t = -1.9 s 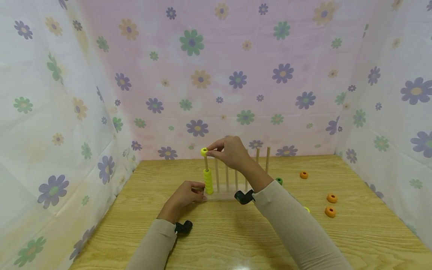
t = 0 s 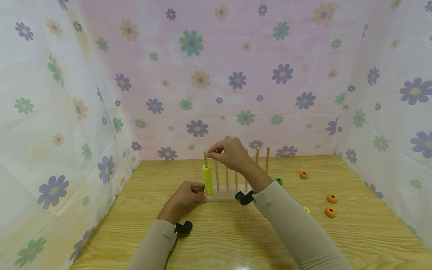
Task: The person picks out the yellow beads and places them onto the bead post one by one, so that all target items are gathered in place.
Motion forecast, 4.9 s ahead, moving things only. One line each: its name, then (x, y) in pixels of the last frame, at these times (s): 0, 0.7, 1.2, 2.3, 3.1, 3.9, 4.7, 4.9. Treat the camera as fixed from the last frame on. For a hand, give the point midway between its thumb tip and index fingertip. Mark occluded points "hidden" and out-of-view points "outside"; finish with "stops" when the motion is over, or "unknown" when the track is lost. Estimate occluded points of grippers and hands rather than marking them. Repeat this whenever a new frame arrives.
right hand: (211, 155) (213, 152) (220, 153) (245, 172) (266, 180) (295, 185) (304, 204) (304, 207)

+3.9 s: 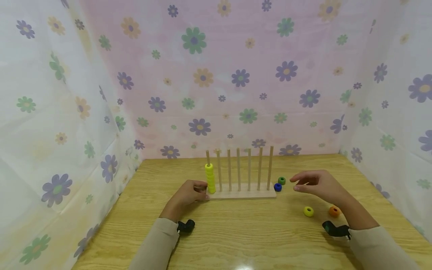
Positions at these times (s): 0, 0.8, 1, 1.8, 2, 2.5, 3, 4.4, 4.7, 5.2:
yellow bead: (308, 211) (308, 211) (308, 211) (307, 209) (304, 205) (301, 201) (298, 195) (288, 171) (282, 169) (275, 163)
right hand: (299, 185) (308, 204) (308, 206) (306, 208) (305, 207) (304, 203) (301, 196) (291, 172) (286, 171) (279, 164)

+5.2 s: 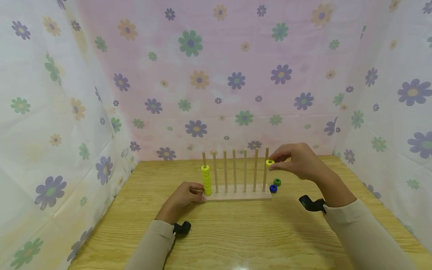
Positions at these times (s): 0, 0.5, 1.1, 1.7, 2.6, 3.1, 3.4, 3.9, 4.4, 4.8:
yellow bead: (270, 164) (261, 159) (248, 155) (231, 153) (210, 150) (205, 150) stops
right hand: (274, 165) (266, 161) (252, 157) (234, 154) (214, 152) (208, 152) stops

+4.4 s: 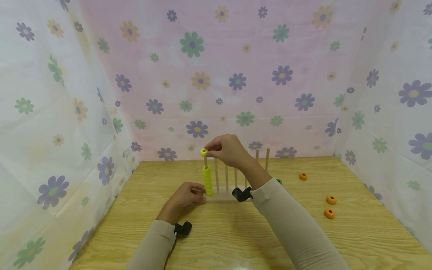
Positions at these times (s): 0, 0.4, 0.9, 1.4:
yellow bead: (204, 152) (204, 153) (204, 155) (206, 165)

